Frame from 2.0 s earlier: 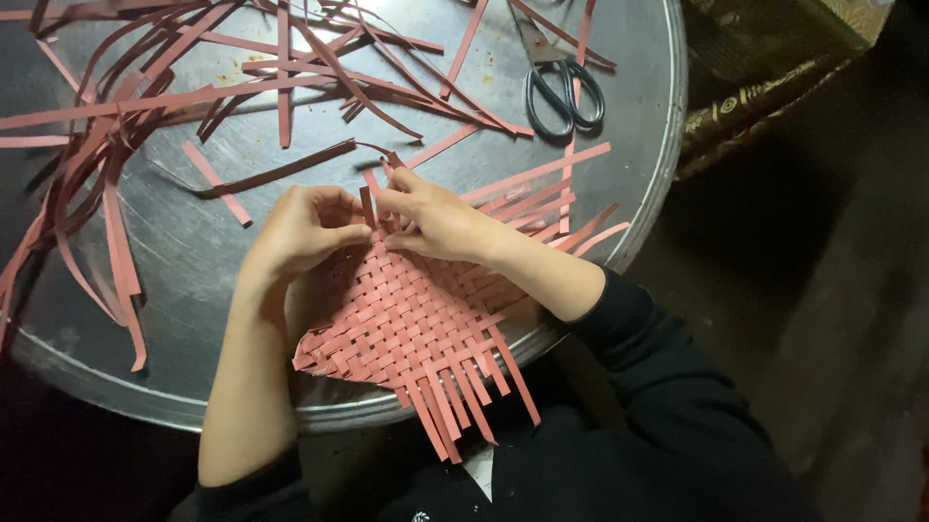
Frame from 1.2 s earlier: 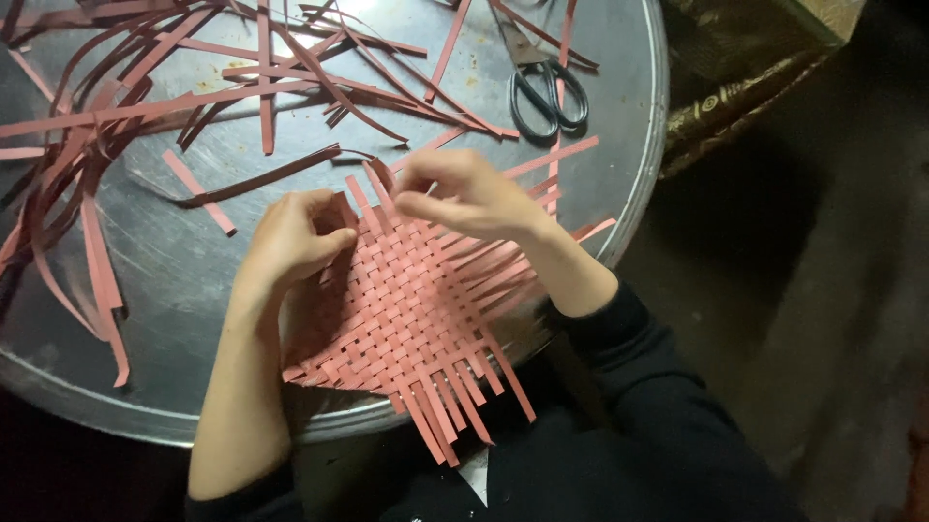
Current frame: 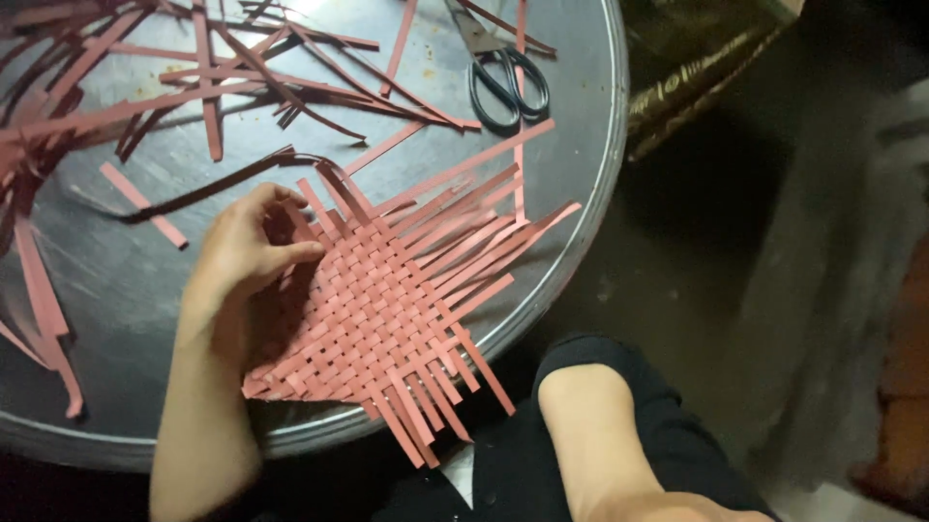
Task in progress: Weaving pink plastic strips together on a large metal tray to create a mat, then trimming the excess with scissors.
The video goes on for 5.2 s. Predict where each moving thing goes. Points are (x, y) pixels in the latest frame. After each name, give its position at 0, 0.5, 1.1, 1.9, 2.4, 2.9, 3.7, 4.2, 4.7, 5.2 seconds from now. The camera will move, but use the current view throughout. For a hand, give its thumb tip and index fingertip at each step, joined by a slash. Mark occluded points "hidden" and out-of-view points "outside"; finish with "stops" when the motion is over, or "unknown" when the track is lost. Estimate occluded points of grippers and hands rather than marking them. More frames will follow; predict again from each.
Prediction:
woven pink mat: (360, 310) (362, 313) (363, 319) (354, 312) (359, 320) (357, 316) (354, 320) (357, 319) (366, 324) (380, 307)
short pink plastic strip: (383, 148) (383, 148) (383, 148) (375, 160) (349, 193) (321, 230) (319, 227) (317, 244) (310, 233) (288, 204)
left hand: (323, 255)/(302, 206) (326, 254)/(309, 234) (327, 258)/(317, 235) (323, 262)/(313, 237) (318, 264)/(316, 232) (310, 264)/(316, 237) (314, 264)/(315, 227) (311, 266)/(271, 206) (321, 256)/(305, 227) (316, 226)/(303, 226)
right hand: (384, 350)/(424, 336) (371, 269)/(377, 253) (369, 225)/(365, 210) (397, 165)/(386, 150) (357, 222)/(354, 224) (354, 228)/(337, 220) (335, 234)/(321, 223) (323, 229)/(332, 233) (341, 238)/(336, 246) (311, 153)/(311, 173)

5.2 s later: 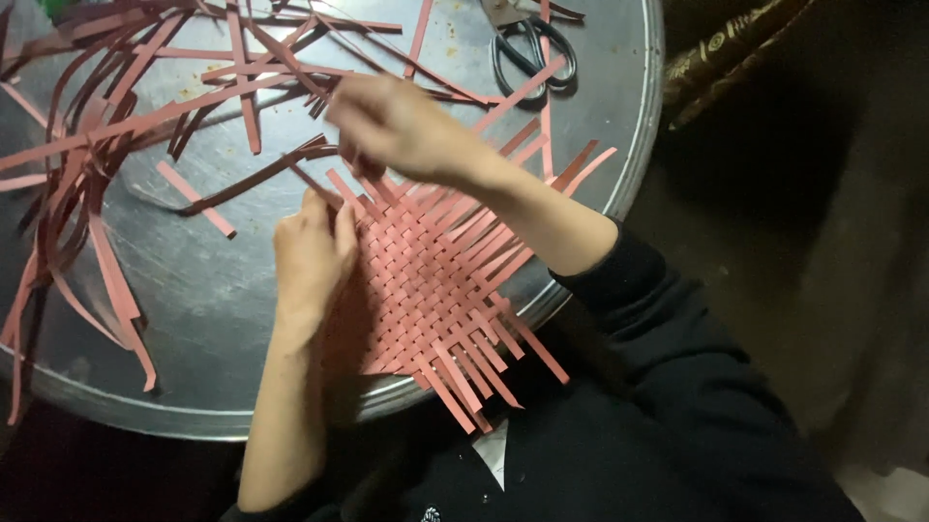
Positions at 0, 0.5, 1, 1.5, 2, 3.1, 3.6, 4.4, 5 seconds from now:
short pink plastic strip: (316, 187) (302, 185) (296, 182) (297, 176) (298, 174) (336, 184) (399, 184) hidden hidden
left hand: (344, 208)/(333, 208) (343, 212)/(339, 214) (335, 214)/(333, 207) (330, 213)/(332, 204) (338, 212)/(331, 210) (360, 216)/(363, 211) (363, 217)/(367, 212) (362, 221)/(355, 217) (363, 216)/(362, 210)
right hand: (331, 134)/(333, 154) (334, 189)/(325, 175) (330, 194)/(323, 180) (329, 174)/(309, 154) (341, 189)/(308, 161) (379, 217)/(373, 219) (383, 252)/(373, 243) (381, 210)/(378, 199) (374, 218)/(381, 202)

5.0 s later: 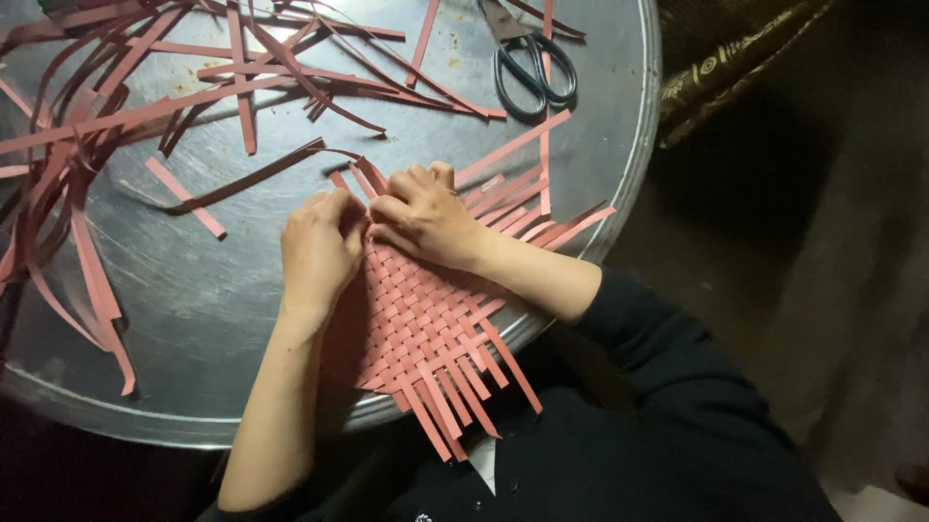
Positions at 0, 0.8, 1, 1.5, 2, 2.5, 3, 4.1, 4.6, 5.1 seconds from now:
left hand: (359, 224)/(358, 218) (369, 207)/(362, 215) (368, 212)/(369, 217) (368, 212)/(373, 212) (376, 217)/(375, 217) (373, 217)/(368, 213) (374, 218)/(368, 214) (409, 221)/(384, 201) (386, 206)/(382, 206) (386, 210)/(387, 209)
right hand: (371, 227)/(378, 211) (386, 188)/(377, 188) (376, 188)/(375, 193) (365, 183)/(361, 172) (400, 225)/(410, 235) (403, 220)/(388, 222) (392, 217)/(393, 205) (397, 198)/(391, 197) (392, 185)/(389, 172) (401, 192)/(392, 189)

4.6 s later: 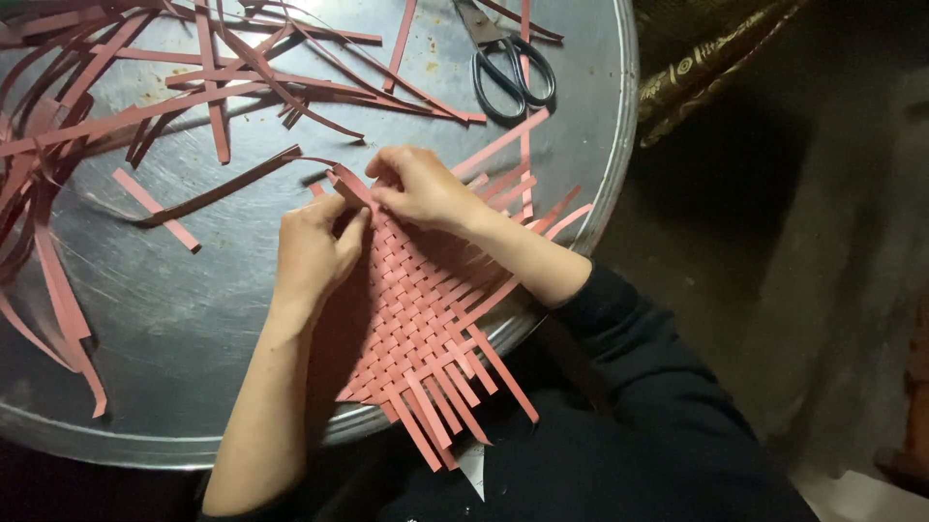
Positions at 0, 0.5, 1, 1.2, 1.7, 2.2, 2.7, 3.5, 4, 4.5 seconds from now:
woven pink mat: (399, 310) (397, 310) (400, 308) (399, 310) (397, 312) (397, 315) (374, 314) (379, 321) stops
left hand: (369, 212)/(365, 212) (368, 216)/(370, 215) (375, 221)/(376, 214) (374, 223)/(375, 212) (375, 220)/(372, 214) (387, 231)/(375, 214) (273, 234)/(281, 232) (332, 265)/(325, 242) (329, 265)/(311, 223) (332, 266)/(335, 235)
right hand: (375, 191)/(371, 177) (384, 197)/(374, 195) (392, 220)/(381, 230) (395, 221)/(380, 221) (387, 210)/(392, 205) (389, 221)/(390, 207) (386, 220)/(378, 221) (367, 255)/(362, 227) (370, 256)/(363, 215) (370, 254)/(364, 214)

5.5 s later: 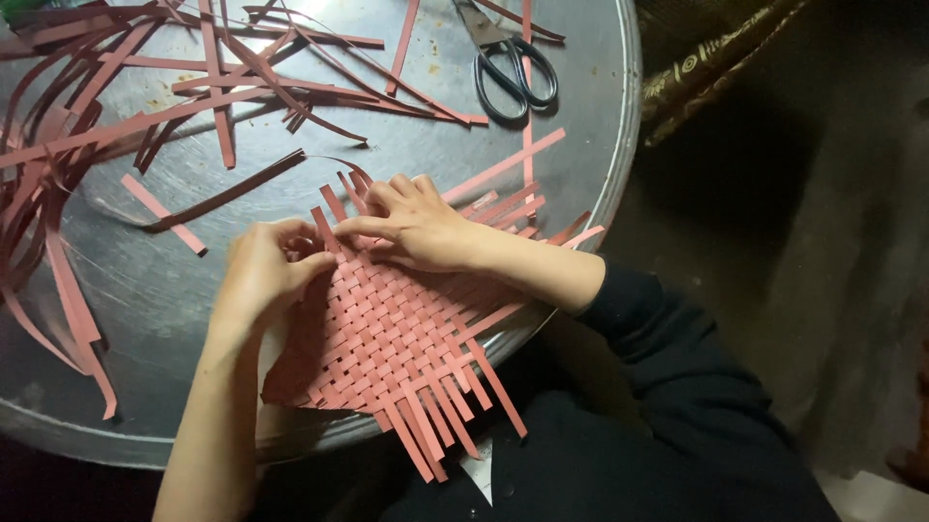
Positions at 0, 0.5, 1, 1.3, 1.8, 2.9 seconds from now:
long pink plastic strip: (392, 77) (392, 77) (392, 77) (392, 77) (393, 75) (385, 37)
left hand: (338, 263)/(324, 243) (335, 254)/(326, 252) (343, 240)/(304, 246) (333, 232)/(321, 247) stops
right hand: (372, 253)/(338, 226) (368, 246)/(346, 238) (370, 244)/(344, 237) (365, 237)/(345, 232) (429, 101)/(426, 96) (372, 104)/(369, 80)

